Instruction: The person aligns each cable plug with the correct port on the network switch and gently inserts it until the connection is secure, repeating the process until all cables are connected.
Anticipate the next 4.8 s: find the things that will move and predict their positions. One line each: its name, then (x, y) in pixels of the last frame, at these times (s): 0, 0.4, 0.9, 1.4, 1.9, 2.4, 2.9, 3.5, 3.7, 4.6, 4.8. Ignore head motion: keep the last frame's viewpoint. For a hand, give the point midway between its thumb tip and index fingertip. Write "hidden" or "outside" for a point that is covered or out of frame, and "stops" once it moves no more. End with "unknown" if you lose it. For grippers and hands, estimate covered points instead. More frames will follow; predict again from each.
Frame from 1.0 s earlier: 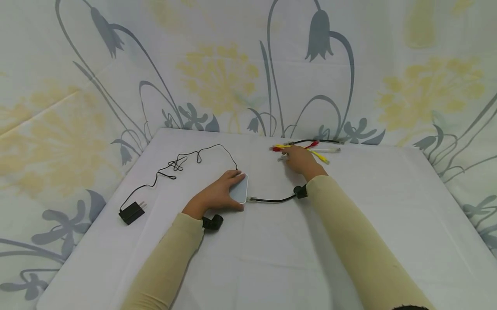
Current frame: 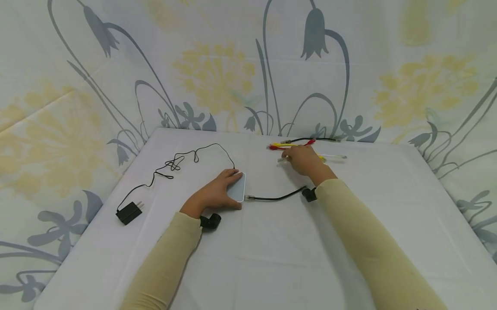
white ethernet cable: (317, 157) (312, 166) (308, 170) (301, 174) (296, 180) (291, 184) (290, 188) stops
right hand: (286, 160) (283, 166) (277, 171) (267, 173) (261, 178) (258, 183) (257, 188) stops

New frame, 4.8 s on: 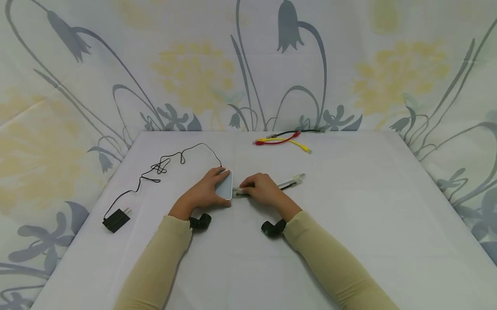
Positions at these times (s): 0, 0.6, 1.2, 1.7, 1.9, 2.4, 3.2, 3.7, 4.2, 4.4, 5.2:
white ethernet cable: (276, 184) (276, 184) (276, 184) (276, 185) (277, 185) (276, 188) (267, 191) stops
right hand: (242, 188) (243, 187) (242, 187) (241, 188) (242, 188) (243, 189) (245, 181) (253, 162) (260, 148) (263, 146) (267, 150)

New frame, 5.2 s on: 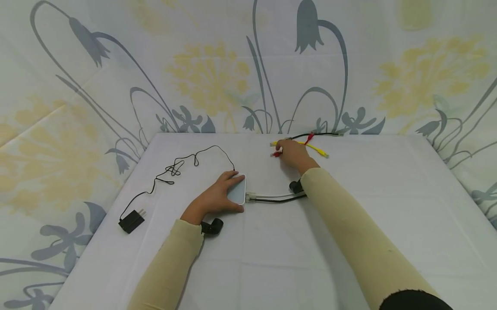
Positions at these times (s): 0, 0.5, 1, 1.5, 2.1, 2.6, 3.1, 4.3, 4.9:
red ethernet cable: (299, 147) (302, 150) (305, 153) (303, 163) (297, 174) (293, 180) (289, 185) (283, 188) (282, 189)
right hand: (281, 153) (282, 154) (283, 156) (283, 162) (277, 173) (272, 178) (267, 183) (259, 188) (258, 189)

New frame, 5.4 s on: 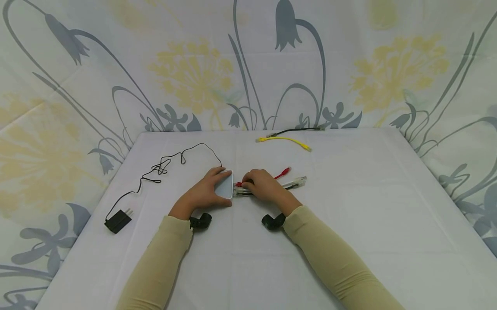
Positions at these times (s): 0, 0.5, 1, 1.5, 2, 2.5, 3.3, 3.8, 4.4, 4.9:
right hand: (244, 184) (243, 185) (244, 184) (244, 184) (244, 184) (243, 184) (244, 184) (243, 184) (244, 174) (251, 158)

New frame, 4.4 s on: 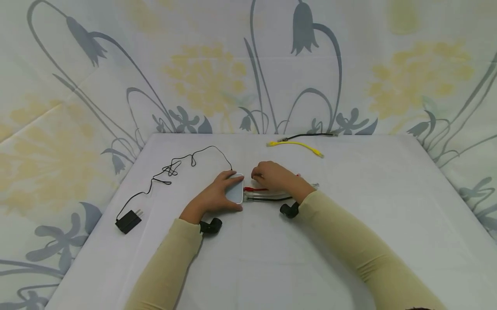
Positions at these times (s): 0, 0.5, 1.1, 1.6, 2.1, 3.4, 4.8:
yellow ethernet cable: (297, 143) (297, 143) (298, 143) (298, 144) (302, 149) (299, 164) (296, 179)
right hand: (255, 178) (262, 162) (270, 147) (273, 145) (276, 149) (273, 155) (267, 176)

